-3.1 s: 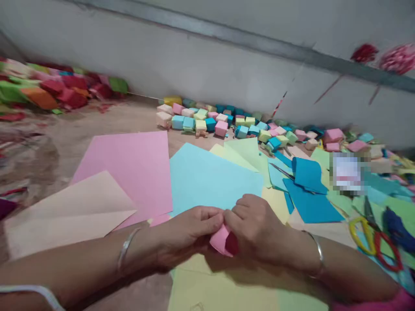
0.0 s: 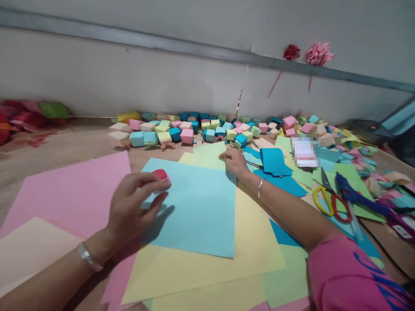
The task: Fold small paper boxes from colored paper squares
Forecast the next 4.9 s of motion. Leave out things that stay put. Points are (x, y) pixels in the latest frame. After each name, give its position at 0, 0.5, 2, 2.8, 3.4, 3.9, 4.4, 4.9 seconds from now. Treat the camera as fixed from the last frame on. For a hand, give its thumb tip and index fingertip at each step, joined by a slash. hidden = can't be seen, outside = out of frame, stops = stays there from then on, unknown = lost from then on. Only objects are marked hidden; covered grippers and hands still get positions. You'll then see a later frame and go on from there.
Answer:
light green paper square: (210, 155) (215, 145) (180, 279) (203, 274) (212, 291) (213, 291) (218, 245) (218, 232)
left hand: (164, 194)/(171, 188) (188, 221)/(189, 224) (180, 223)/(173, 236) (207, 254)/(202, 260) (210, 263)/(208, 266) (210, 261)/(203, 273) (200, 243)/(197, 252) (194, 234)/(194, 237)
right hand: (228, 157)/(221, 157) (231, 154)/(224, 140) (213, 274)/(210, 269) (210, 247)/(223, 245) (215, 255)/(213, 257) (215, 251)/(216, 257) (222, 213)/(223, 218) (222, 201)/(223, 206)

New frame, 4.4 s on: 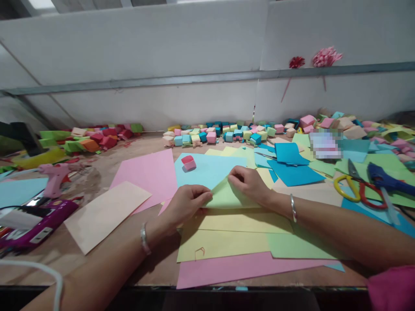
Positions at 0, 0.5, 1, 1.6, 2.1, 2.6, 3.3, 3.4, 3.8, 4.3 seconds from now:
light green paper square: (226, 196) (228, 192) (228, 196) (235, 195) (233, 194) (229, 194) (235, 195) (235, 194) (244, 195) (248, 195)
left hand: (214, 195)/(212, 204) (210, 191)/(211, 197) (210, 199)/(211, 198) (211, 203)/(232, 196) (210, 222)/(230, 213) (187, 226)/(197, 229) (224, 207)/(232, 207) (229, 207)/(235, 208) (239, 204)/(242, 208) (244, 202)/(248, 205)

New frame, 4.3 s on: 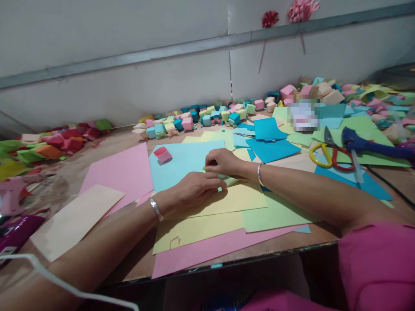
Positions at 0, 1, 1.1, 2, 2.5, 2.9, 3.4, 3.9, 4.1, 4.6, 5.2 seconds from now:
light green paper square: (224, 180) (222, 177) (221, 178) (204, 181) (207, 153) (204, 152) (200, 155) (203, 153) (205, 159) (203, 157) (208, 140)
left hand: (218, 188)/(224, 190) (225, 189)/(240, 183) (221, 191)/(234, 183) unknown
right hand: (208, 168)/(208, 170) (208, 168)/(209, 169) (209, 168)/(210, 170) (206, 163)/(208, 166) (216, 138)/(218, 144) (215, 137)/(218, 148) (208, 148)/(209, 154) (217, 143)/(215, 142) (220, 139)/(222, 132) (219, 150)/(209, 146) (217, 143)/(218, 142)

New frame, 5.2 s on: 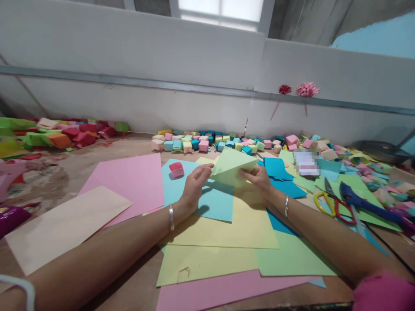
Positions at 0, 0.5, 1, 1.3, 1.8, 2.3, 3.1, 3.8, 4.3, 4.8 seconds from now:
light green paper square: (231, 167) (227, 177) (228, 182) (232, 174) (232, 176) (234, 179) (231, 173) (224, 173) (225, 177) (221, 187)
left hand: (210, 168)/(211, 165) (221, 179)/(217, 176) (210, 181)/(217, 174) (230, 190)/(228, 168) (220, 180)/(224, 175) (217, 180)/(224, 183) (214, 174)/(212, 166) (209, 172)/(206, 164) (210, 177)/(213, 174) (209, 181)/(210, 184)
right hand: (240, 171)/(238, 171) (237, 176)/(236, 174) (242, 177)/(238, 173) (244, 174)/(240, 170) (244, 173)/(239, 171) (236, 179)/(232, 170) (242, 179)/(241, 181) (240, 166)/(242, 173) (239, 168)/(239, 163) (235, 176)/(236, 180)

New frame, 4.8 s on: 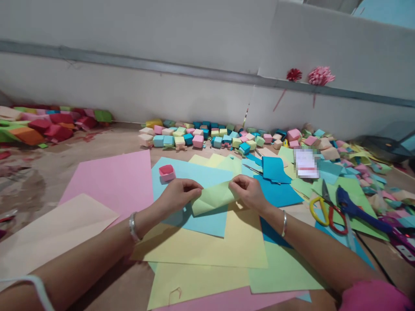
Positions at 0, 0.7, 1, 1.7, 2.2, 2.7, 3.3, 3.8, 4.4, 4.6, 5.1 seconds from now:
light green paper square: (215, 198) (213, 202) (213, 205) (210, 209) (213, 209) (213, 211) (207, 213) (212, 210) (217, 208) stops
left hand: (202, 192)/(204, 193) (200, 194)/(202, 196) (199, 196)/(202, 198) (196, 201)/(200, 205) (201, 207)/(212, 208) (206, 208)/(215, 204) (204, 214)/(214, 206) stops
right hand: (231, 185)/(232, 189) (228, 187)/(231, 192) (228, 189)/(230, 194) (225, 196)/(228, 201) (225, 197)/(229, 200) (226, 197)/(226, 194) (219, 211)/(216, 214) (227, 224)/(223, 224) (250, 233)/(244, 237) (241, 230)/(231, 225) (231, 233)/(223, 232)

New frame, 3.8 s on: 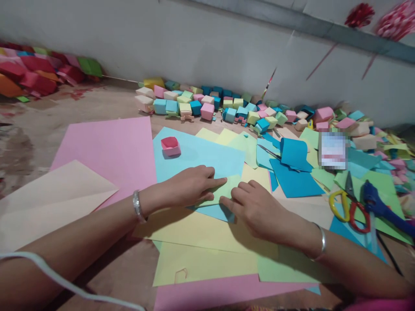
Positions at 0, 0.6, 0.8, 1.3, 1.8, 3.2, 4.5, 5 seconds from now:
light green paper square: (220, 192) (225, 190) (224, 190) (223, 190) (227, 189) (217, 192) (219, 211) (219, 198)
left hand: (211, 193)/(225, 185) (210, 193)/(225, 184) (211, 192)/(225, 184) (211, 194)/(223, 186) (228, 198)/(223, 187) (207, 189)/(209, 183) (232, 235)/(242, 210) (227, 212)/(234, 197)
right hand: (237, 209)/(232, 209) (261, 221)/(254, 223) (252, 218)/(240, 210) (241, 219)/(232, 217) (247, 213)/(241, 218) (245, 194)/(228, 180) (240, 212)/(232, 199) (240, 208)/(233, 206)

